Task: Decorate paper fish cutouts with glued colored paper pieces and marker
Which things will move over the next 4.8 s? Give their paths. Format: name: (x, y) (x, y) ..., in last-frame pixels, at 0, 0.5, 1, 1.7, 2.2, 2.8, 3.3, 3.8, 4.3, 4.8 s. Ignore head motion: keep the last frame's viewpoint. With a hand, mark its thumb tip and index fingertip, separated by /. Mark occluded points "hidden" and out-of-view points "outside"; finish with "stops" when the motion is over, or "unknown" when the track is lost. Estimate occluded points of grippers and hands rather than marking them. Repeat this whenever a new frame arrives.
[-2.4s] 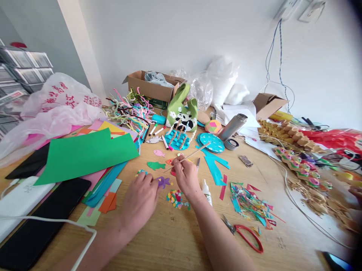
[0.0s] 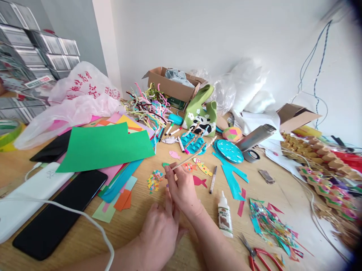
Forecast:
thin wooden stick: (178, 166) (172, 164) (175, 167) (198, 177) (195, 176) (194, 174) (194, 174) (193, 175) (193, 175) (197, 174)
left hand: (180, 223)/(175, 204) (178, 223)/(175, 211) (178, 222)/(176, 208) (176, 219)/(176, 197) (175, 213)/(176, 197) (175, 213)/(177, 197) (176, 212)/(177, 196) (175, 212)/(177, 197) stops
right hand: (167, 167)/(166, 177) (159, 170)/(159, 178) (163, 169)/(161, 178) (186, 177)/(186, 188) (185, 176)/(185, 187) (185, 176)/(185, 187) (185, 176)/(184, 187) (184, 176)/(183, 186) (184, 176)/(183, 187) (187, 174)/(186, 185)

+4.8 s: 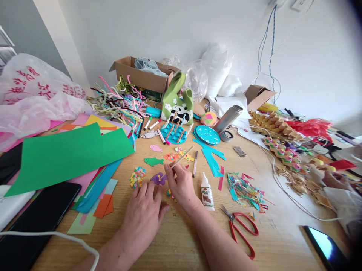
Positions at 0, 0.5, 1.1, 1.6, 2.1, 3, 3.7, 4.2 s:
thin wooden stick: (176, 163) (182, 162) (168, 150) (172, 152) (162, 161) (172, 151) (156, 164) (153, 166)
left hand: (162, 200)/(160, 188) (163, 201)/(161, 185) (162, 205)/(160, 186) (161, 204)/(160, 186) (161, 204)/(157, 197) (162, 206)/(160, 187) (161, 203)/(157, 204) (160, 203)/(157, 208)
right hand: (167, 165)/(168, 175) (169, 164)/(168, 173) (151, 155)/(151, 163) (157, 158)/(157, 166) (149, 167)/(148, 174) (157, 156)/(158, 168) (143, 169)/(145, 179) (141, 172)/(145, 182)

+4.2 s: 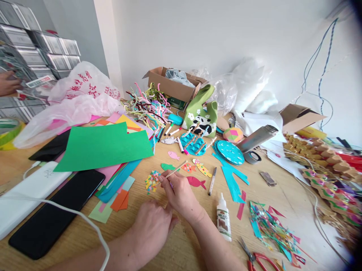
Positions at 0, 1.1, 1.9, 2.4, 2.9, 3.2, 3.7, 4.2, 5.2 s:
thin wooden stick: (171, 173) (170, 173) (222, 158) (204, 168) (193, 172) (188, 167) (172, 173) (190, 166) (191, 173)
left hand: (171, 213)/(167, 217) (170, 212)/(168, 216) (171, 215)/(172, 195) (170, 215)/(171, 195) (172, 215)/(172, 195) (172, 215)/(172, 197) (172, 213)/(167, 215) (171, 214)/(172, 196) (173, 210)/(175, 195)
right hand: (159, 176)/(161, 188) (158, 176)/(159, 186) (204, 156)/(200, 167) (191, 169)/(191, 182) (181, 174)/(181, 186) (173, 171)/(172, 184) (159, 176)/(160, 188) (178, 165)/(175, 179) (183, 173)/(184, 185)

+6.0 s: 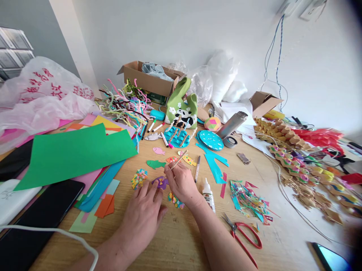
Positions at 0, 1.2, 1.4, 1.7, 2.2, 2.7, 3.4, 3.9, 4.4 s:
thin wooden stick: (174, 165) (174, 165) (174, 165) (174, 165) (173, 164) (178, 161) (185, 159) (182, 161) (176, 165)
left hand: (162, 204)/(162, 189) (162, 204)/(162, 190) (162, 203)/(162, 187) (162, 201)/(163, 186) (165, 194)/(162, 188) (165, 194)/(162, 186) (165, 198)/(163, 187) (171, 213)/(166, 208) (172, 215)/(166, 209)
right hand: (167, 167)/(167, 178) (166, 167)/(167, 178) (166, 167)/(167, 178) (165, 166)/(168, 178) (165, 166)/(169, 178) (168, 163)/(167, 175) (175, 157)/(171, 170) (167, 161)/(165, 171) (161, 165)/(157, 175)

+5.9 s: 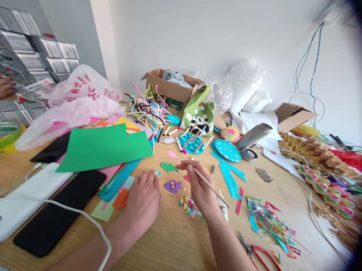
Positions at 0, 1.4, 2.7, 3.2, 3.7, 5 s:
thin wooden stick: (208, 184) (174, 165) (181, 164) (181, 165) (176, 169) (174, 171)
left hand: (155, 189)/(157, 180) (174, 227)/(173, 232) (181, 227)/(175, 232) (174, 212)/(171, 215) (165, 205)/(157, 207) (163, 206)/(158, 211)
right hand: (188, 165)/(180, 164) (159, 167)/(158, 180) (165, 171)/(166, 185) (165, 173)/(165, 186) (164, 174)/(163, 186) (163, 175)/(164, 187)

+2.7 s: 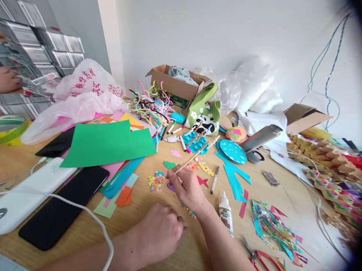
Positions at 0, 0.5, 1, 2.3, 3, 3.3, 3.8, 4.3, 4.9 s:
thin wooden stick: (186, 164) (185, 165) (180, 169) (178, 170) (189, 169) (190, 169) (190, 170) (198, 168) (196, 173)
left hand: (183, 227)/(176, 232) (176, 212)/(173, 215) (167, 204)/(159, 206) (166, 205)/(160, 210) (159, 180)/(159, 181) (161, 181)/(161, 186) (160, 180)/(162, 187) (155, 184)/(155, 183) (165, 200)/(177, 193)
right hand: (169, 170)/(170, 185) (169, 172)/(169, 185) (167, 173)/(167, 186) (167, 175)/(167, 187) (178, 171)/(177, 184) (179, 173)/(177, 186) (178, 172)/(177, 185) (188, 170)/(186, 182) (187, 173)/(188, 188)

